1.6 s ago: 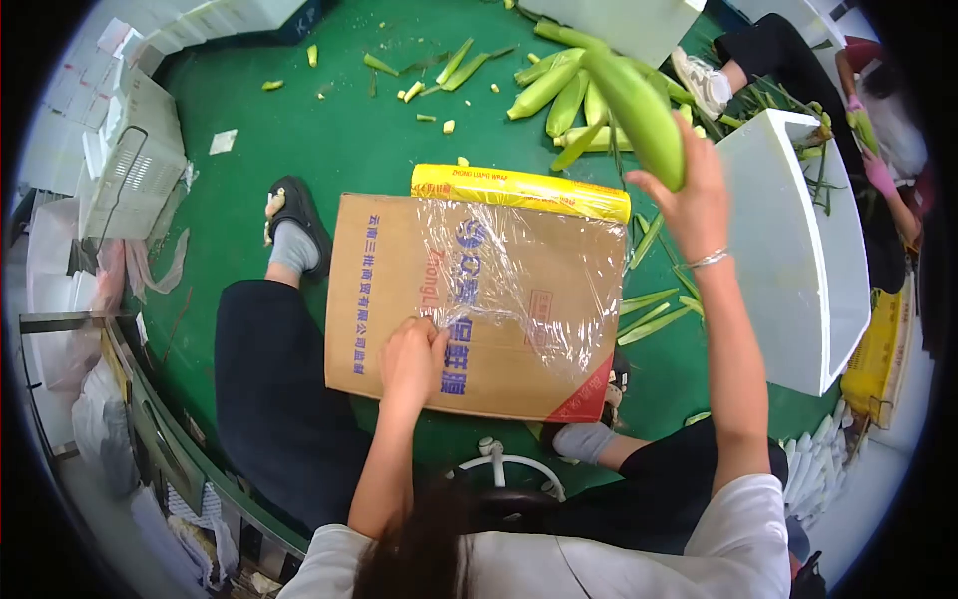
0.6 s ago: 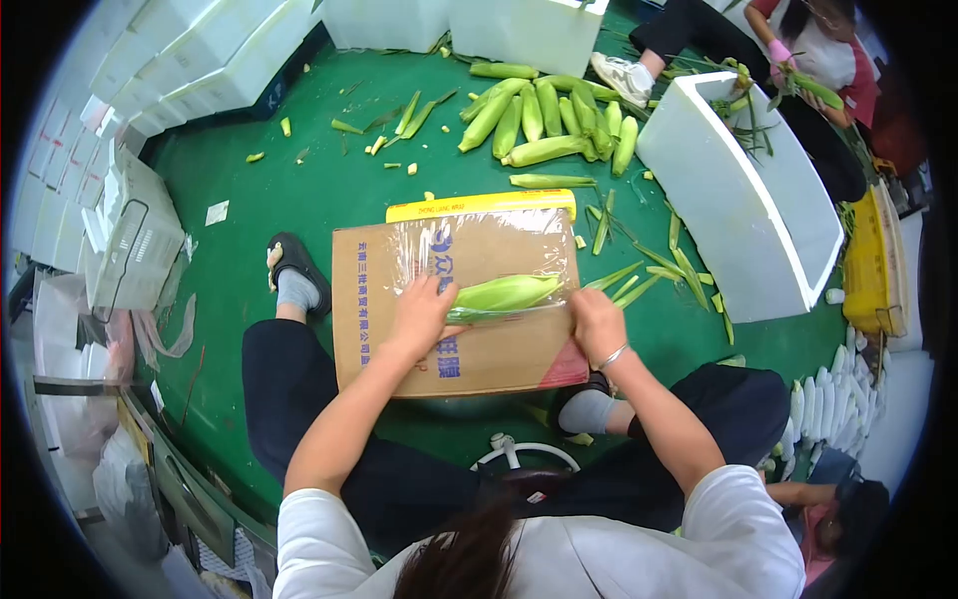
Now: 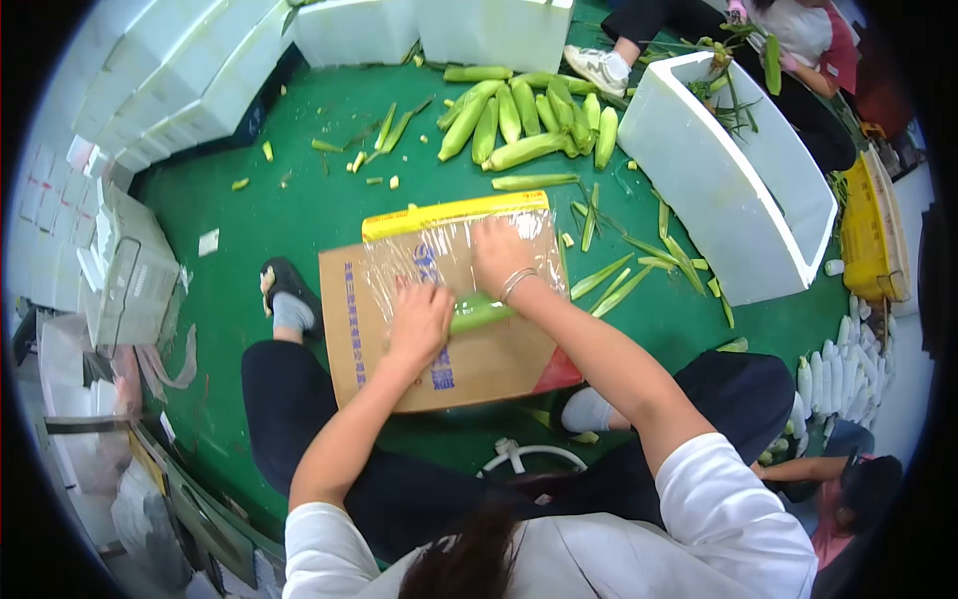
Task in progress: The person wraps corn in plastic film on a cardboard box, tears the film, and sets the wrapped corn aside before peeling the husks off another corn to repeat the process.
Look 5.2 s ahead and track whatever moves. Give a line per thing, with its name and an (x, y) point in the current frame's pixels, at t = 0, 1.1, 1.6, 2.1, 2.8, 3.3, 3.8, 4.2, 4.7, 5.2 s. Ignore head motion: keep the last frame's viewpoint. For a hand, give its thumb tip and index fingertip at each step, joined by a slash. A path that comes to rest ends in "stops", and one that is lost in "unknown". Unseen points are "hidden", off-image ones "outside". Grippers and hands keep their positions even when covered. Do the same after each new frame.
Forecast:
green ear of corn: (482, 311) (608, 461) (662, 286) (750, 450) stops
green ear of corn: (527, 150) (527, 150) (527, 150) (527, 150) (547, 204) (568, 371) (639, 455) (593, 489) (503, 404) (517, 458)
left hand: (460, 319)/(441, 296) (590, 462)/(588, 453) (673, 290)/(655, 285) (418, 289)/(417, 286) (435, 358)/(404, 342) (577, 376)/(580, 344) (650, 484)/(641, 442) (614, 496)/(629, 461) (466, 370)/(504, 370) (521, 445)/(541, 417)
right hand: (473, 261)/(479, 246) (625, 420)/(612, 442) (651, 305)/(638, 320) (562, 162)/(562, 149) (562, 219)/(564, 178) (594, 407)/(586, 363) (690, 482)/(696, 454) (658, 528)/(672, 475) (535, 474)/(553, 460) (683, 355)/(672, 376)

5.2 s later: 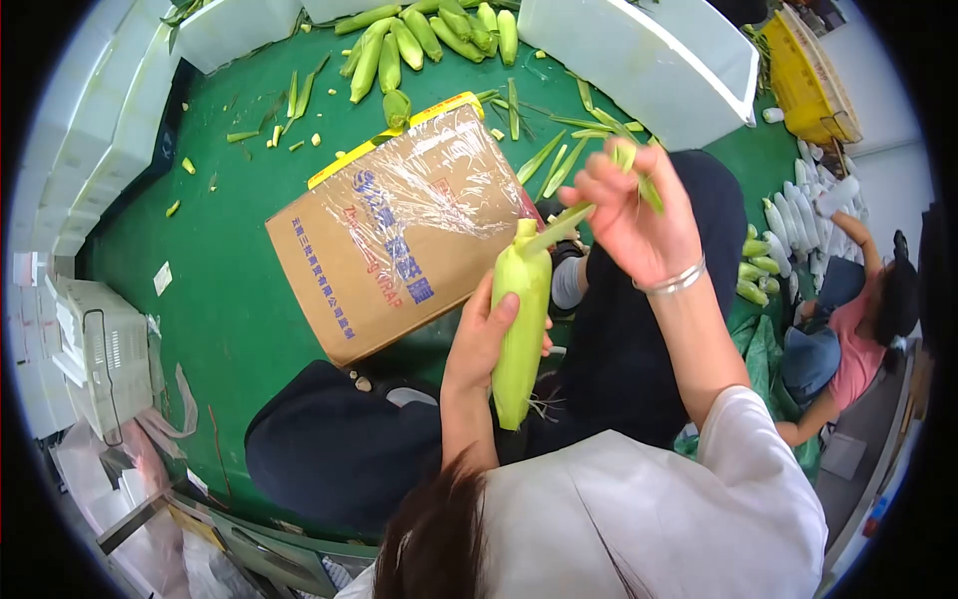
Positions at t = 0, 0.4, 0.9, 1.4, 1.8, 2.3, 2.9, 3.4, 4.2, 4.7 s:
green ear of corn: (518, 325) (529, 349) (553, 369) (553, 368) (556, 371) (560, 386) (568, 375) (566, 390) (568, 384) (576, 366)
bunch of corn husk leaves: (611, 183) (613, 331) (618, 320) (608, 315) (604, 308) (625, 303) (626, 328) (662, 297) (641, 305) (622, 317)
left hand: (514, 297)/(525, 271) (502, 325)/(530, 288) (575, 349)/(560, 315) (579, 335)/(558, 322) (578, 333)/(562, 319) (566, 342)/(572, 323) (582, 345)/(559, 313) (591, 378)/(581, 324) (594, 381)/(579, 346) (608, 386)/(590, 356)
right hand: (632, 141)/(630, 160) (591, 340)/(598, 297) (597, 357)/(603, 317) (593, 332)/(592, 307) (595, 321)/(593, 305) (616, 316)/(607, 307) (621, 329)/(621, 307) (650, 261)/(643, 265) (626, 348)/(619, 328) (610, 345)/(612, 336)

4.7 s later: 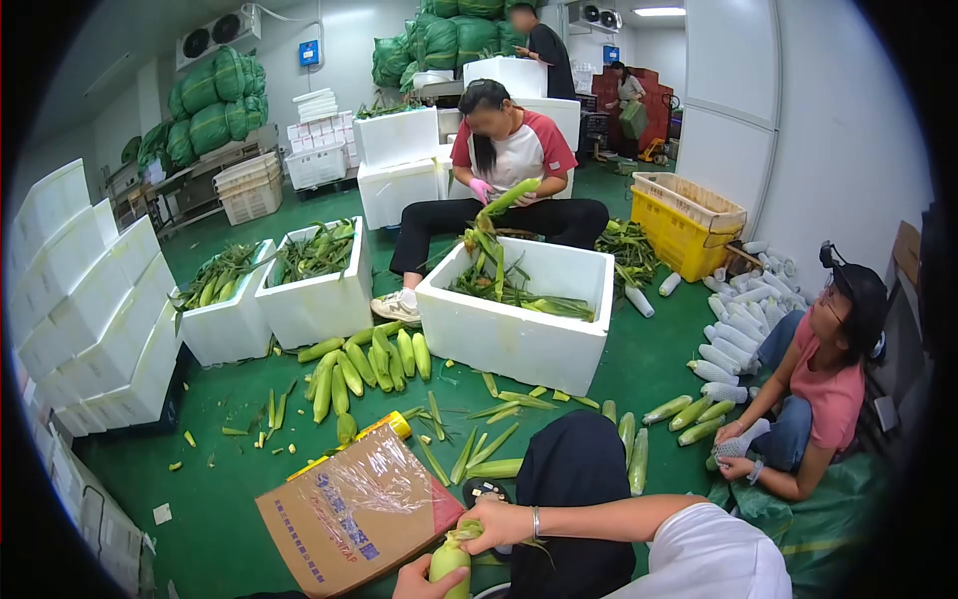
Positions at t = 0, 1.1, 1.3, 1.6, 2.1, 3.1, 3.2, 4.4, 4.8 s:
green ear of corn: (451, 568) (451, 576) (453, 576) (455, 573) (466, 588) (451, 529) (450, 523) (413, 501) (393, 507)
bunch of corn husk leaves: (470, 530) (497, 533) (504, 535) (506, 540) (520, 544) (528, 500) (566, 430) hidden (497, 557)
left hand: (465, 572)/(457, 559) (429, 566)/(464, 546) (422, 562)/(469, 544) (429, 556)/(468, 539) (443, 551)/(469, 553) (442, 510)/(454, 492) (436, 505)/(452, 487) (377, 490)/(379, 474) (330, 540)/(319, 540)
right hand: (462, 547)/(471, 544) (464, 535)/(463, 532) (466, 536)/(466, 533) (466, 541)/(466, 537) (482, 547)/(487, 548) (510, 446)/(510, 448) (582, 378)/(580, 382) (441, 469)/(431, 462) (395, 493)/(392, 511)

